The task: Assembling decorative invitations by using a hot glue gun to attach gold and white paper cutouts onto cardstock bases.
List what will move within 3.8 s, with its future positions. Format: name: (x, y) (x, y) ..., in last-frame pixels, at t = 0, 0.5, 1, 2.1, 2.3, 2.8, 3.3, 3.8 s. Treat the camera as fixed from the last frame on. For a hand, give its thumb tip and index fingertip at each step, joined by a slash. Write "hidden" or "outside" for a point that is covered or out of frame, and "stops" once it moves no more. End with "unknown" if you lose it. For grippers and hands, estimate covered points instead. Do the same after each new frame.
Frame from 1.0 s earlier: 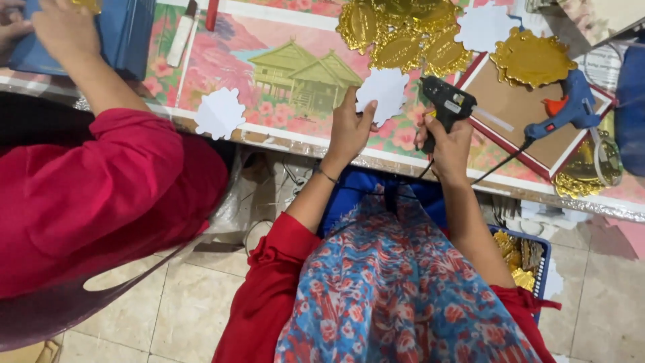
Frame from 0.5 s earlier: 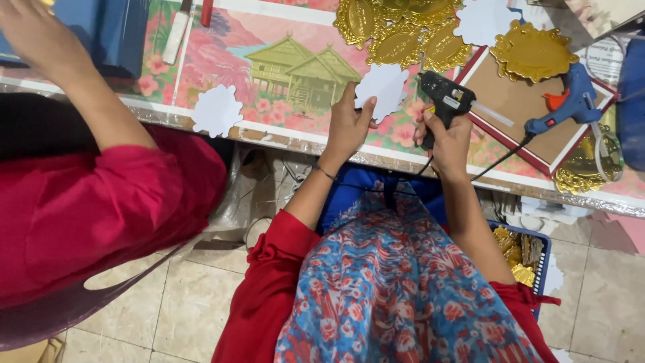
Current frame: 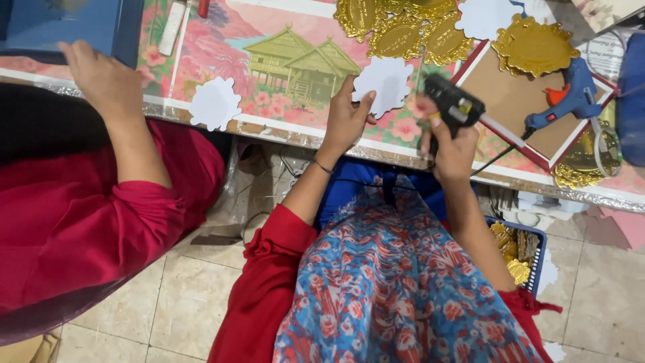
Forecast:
black hot glue gun: (453, 104) (439, 120) (452, 138) (507, 162) (580, 143) (527, 89) (519, 96) hidden
scalloped cutout with white and gold sides: (383, 85) (395, 112) (401, 110) (407, 102) (378, 94) (397, 105) (428, 103) (521, 95)
left hand: (371, 92)/(369, 83) (384, 113)/(385, 107) (387, 112)/(389, 106) (392, 110)/(389, 102) (364, 105)/(361, 94) (381, 117)/(376, 112) (422, 121)/(417, 111) (278, 28)/(272, 24)
right hand: (431, 117)/(425, 125) (420, 135)/(427, 136) (434, 156)/(441, 176) (484, 175)/(490, 197) (574, 154)/(566, 160) (534, 94)/(543, 112) (423, 142)/(434, 131) (519, 123)/(530, 139)

